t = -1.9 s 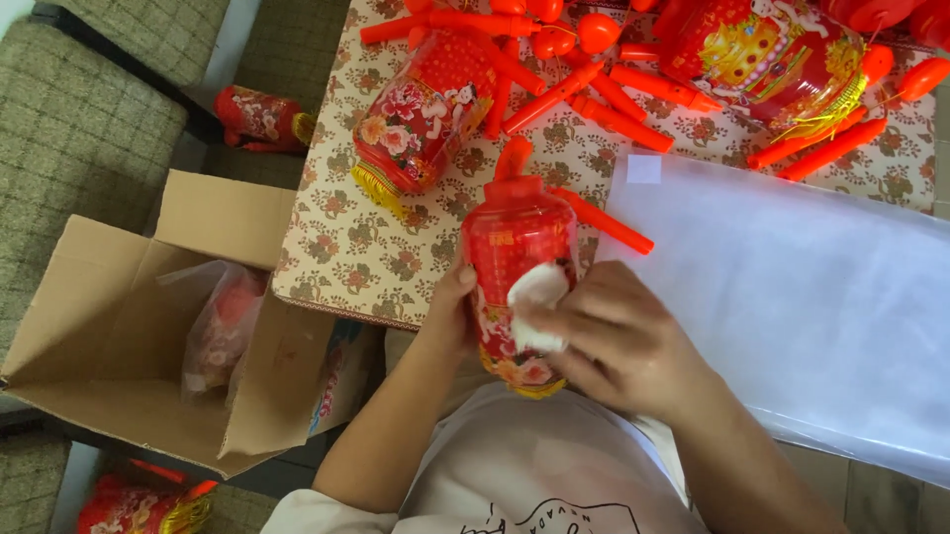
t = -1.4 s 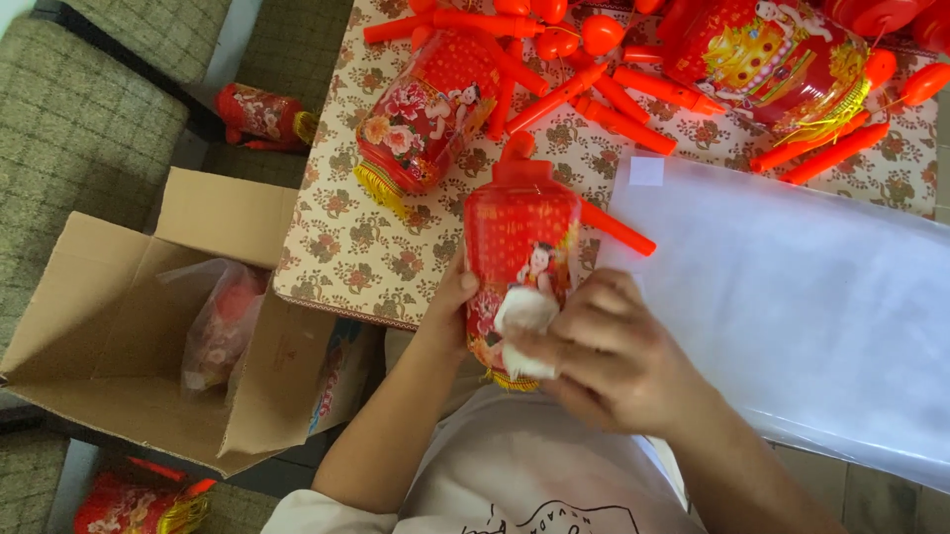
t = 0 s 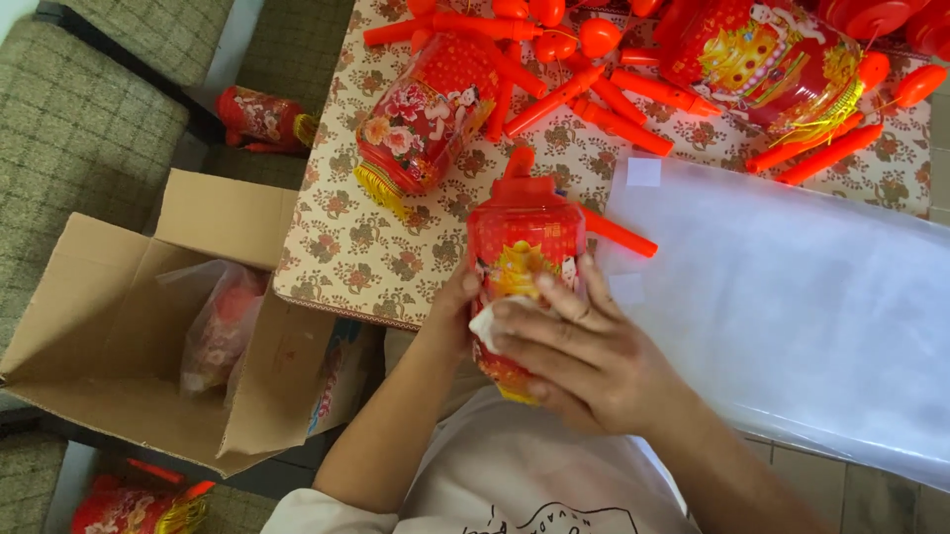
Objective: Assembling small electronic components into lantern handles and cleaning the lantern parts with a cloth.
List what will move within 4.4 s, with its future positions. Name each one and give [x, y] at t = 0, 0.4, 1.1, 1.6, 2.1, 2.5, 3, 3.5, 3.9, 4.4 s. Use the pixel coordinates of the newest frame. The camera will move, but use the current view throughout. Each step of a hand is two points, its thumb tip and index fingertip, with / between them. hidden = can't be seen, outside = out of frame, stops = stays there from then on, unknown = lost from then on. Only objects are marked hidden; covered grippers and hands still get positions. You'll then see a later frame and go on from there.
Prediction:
red decorated lantern with yellow tassel: [525, 282] [509, 277] [519, 281] [515, 283] [515, 292] [526, 301] [522, 298] [523, 295] [524, 296] [503, 273]
white cleaning cloth: [496, 322] [530, 260] [531, 286] [527, 295] [534, 251] [499, 225] [567, 199] [560, 199] [523, 217] [524, 255]
left hand: [482, 282]/[526, 244] [467, 281]/[519, 235] [473, 280]/[510, 232] [469, 243]/[521, 243] [486, 266]/[518, 246] [492, 305]/[538, 256] [502, 304]/[542, 239] [485, 291]/[519, 234] [490, 302]/[537, 258] [448, 252]/[518, 241]
right hand: [526, 379]/[501, 340] [545, 335]/[527, 271] [560, 331]/[531, 302] [546, 336]/[527, 322] [557, 286]/[529, 273] [546, 245]/[507, 235] [598, 217]/[565, 205] [596, 212]/[562, 206] [562, 248]/[538, 223] [554, 304]/[534, 291]

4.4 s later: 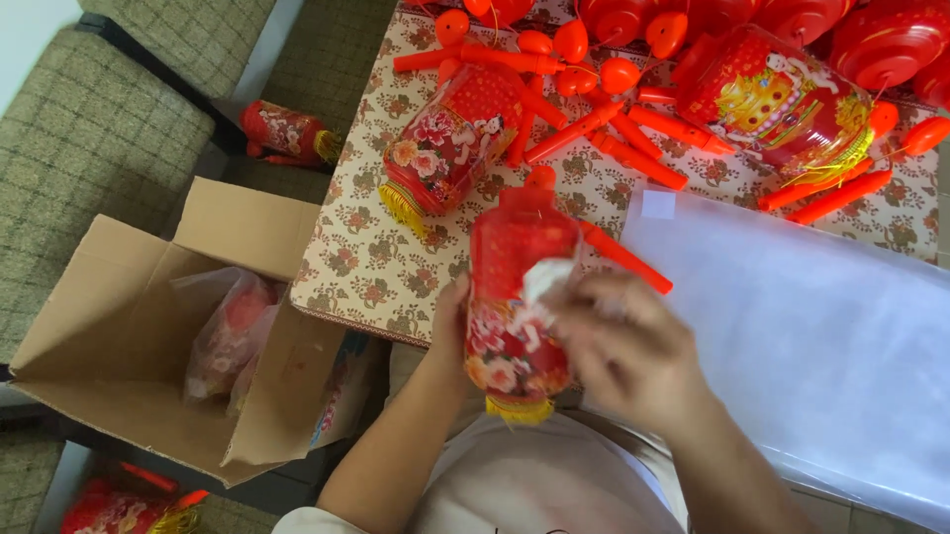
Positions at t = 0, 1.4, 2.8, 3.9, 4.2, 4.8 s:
red decorated lantern with yellow tassel: [521, 300] [527, 301] [517, 294] [516, 275] [521, 295] [520, 310]
white cleaning cloth: [546, 285] [575, 234] [569, 250] [529, 356] [569, 270] [506, 327]
left hand: [469, 277]/[537, 269] [442, 273]/[489, 265] [454, 249]/[517, 241] [461, 274]/[509, 253] [462, 284]/[525, 267] [467, 281]/[527, 266]
right hand: [574, 334]/[555, 320] [587, 270]/[571, 251] [592, 283]/[577, 270] [550, 381]/[535, 366] [557, 393]/[566, 292] [537, 434]/[518, 372]

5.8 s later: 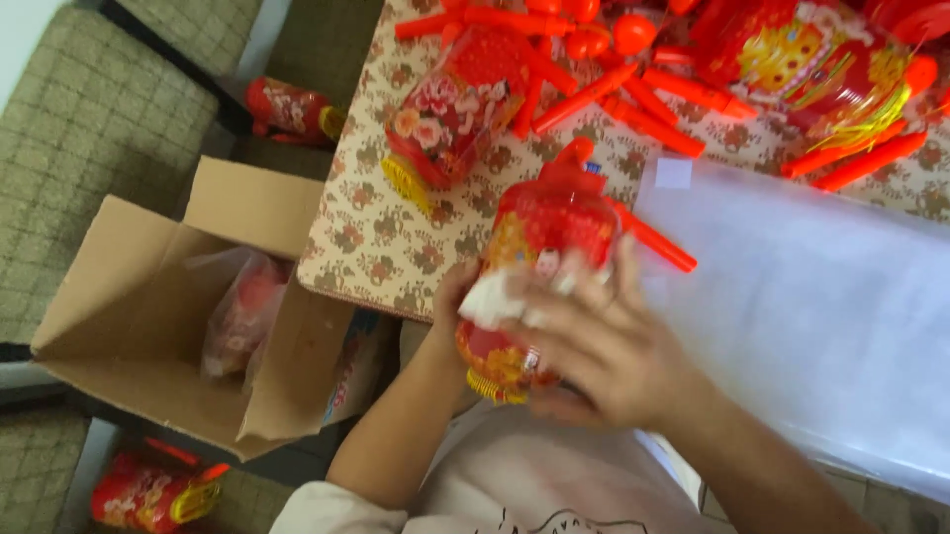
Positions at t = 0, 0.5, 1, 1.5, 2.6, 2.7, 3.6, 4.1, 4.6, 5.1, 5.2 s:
red decorated lantern with yellow tassel: [536, 277] [537, 268] [541, 270] [551, 277] [535, 259] [536, 269] [548, 282] [557, 278] [547, 272] [539, 281] [537, 275]
white cleaning cloth: [493, 298] [507, 268] [533, 238] [584, 220] [540, 284] [573, 242] [593, 234] [568, 291] [570, 244] [572, 248] [548, 253]
left hand: [479, 249]/[539, 234] [479, 253]/[524, 250] [496, 260]/[541, 221] [548, 299]/[514, 187] [492, 257]/[507, 202] [486, 259]/[536, 229] [500, 304]/[536, 231] [512, 299]/[537, 208] [506, 291]/[520, 205] [501, 291]/[537, 225] [492, 282]/[525, 225]
right hand: [527, 407]/[507, 326] [547, 395]/[517, 295] [552, 366]/[543, 267] [590, 366]/[586, 246] [577, 402]/[546, 308] [590, 360]/[575, 276] [620, 289]/[594, 256] [574, 345]/[568, 297] [587, 297]/[568, 249] [601, 284]/[573, 251] [576, 308]/[557, 272]

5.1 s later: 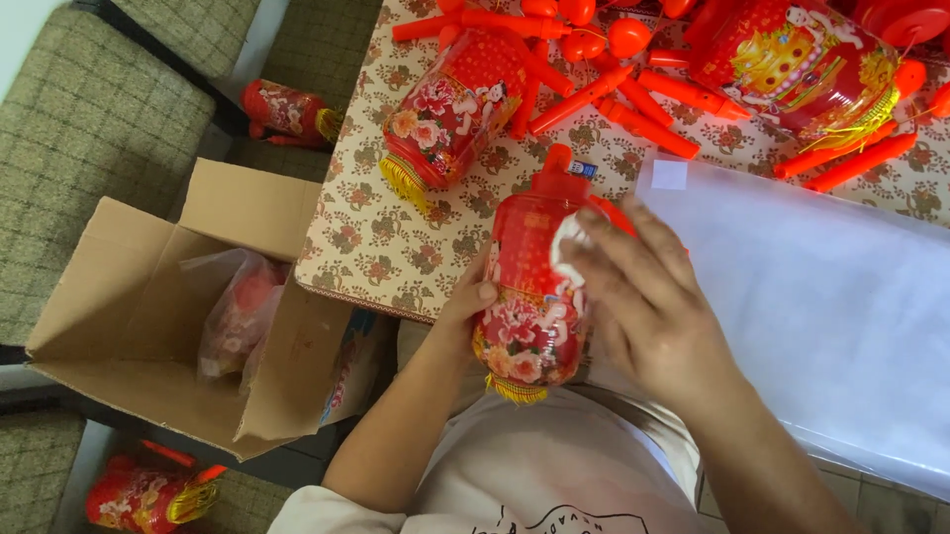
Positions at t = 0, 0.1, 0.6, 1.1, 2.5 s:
white cleaning cloth: [568, 249] [545, 254] [526, 268] [493, 334] [517, 301]
left hand: [499, 292]/[534, 227] [490, 283]/[522, 227] [487, 285]/[528, 238] [469, 277]/[529, 258] [493, 282]/[530, 223]
right hand: [597, 284]/[570, 251] [573, 308]/[554, 272] [541, 365]/[525, 284] [524, 416]/[499, 343] [540, 393]/[520, 302]

